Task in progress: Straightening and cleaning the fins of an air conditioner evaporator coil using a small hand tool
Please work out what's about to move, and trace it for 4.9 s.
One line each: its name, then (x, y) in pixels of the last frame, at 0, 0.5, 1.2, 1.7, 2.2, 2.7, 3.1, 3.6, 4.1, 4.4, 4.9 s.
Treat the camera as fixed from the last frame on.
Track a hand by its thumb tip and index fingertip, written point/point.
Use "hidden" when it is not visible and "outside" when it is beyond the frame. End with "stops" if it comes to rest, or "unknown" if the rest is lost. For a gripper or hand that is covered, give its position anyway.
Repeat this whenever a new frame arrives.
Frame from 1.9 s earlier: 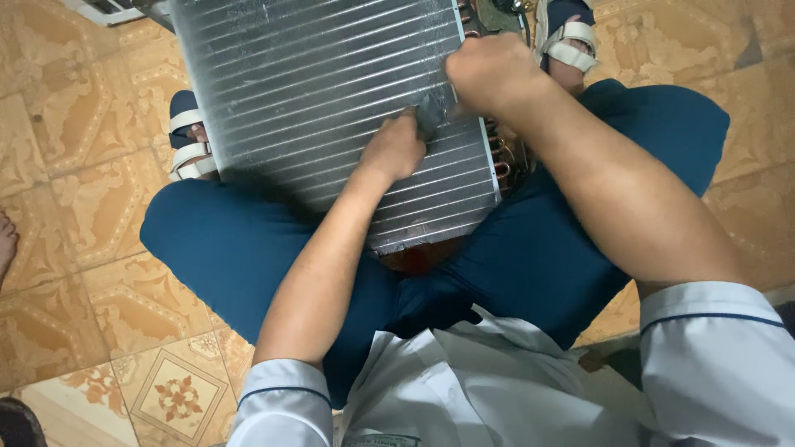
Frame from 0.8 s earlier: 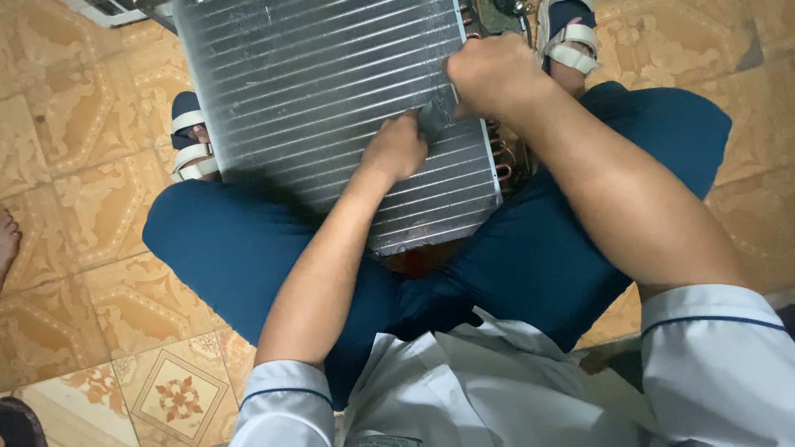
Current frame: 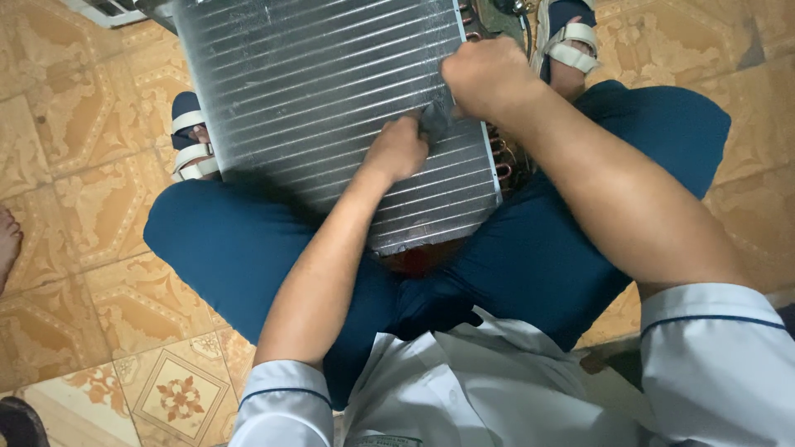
left hand: (418, 143)/(424, 126) (423, 141)/(440, 123) (409, 142)/(415, 121) (411, 138)/(417, 118) (408, 139)/(416, 124) (411, 138)/(414, 127) (413, 141)/(414, 123) (412, 138)/(415, 122) (417, 140)/(420, 122) (419, 137)/(425, 122) (411, 137)/(420, 118)

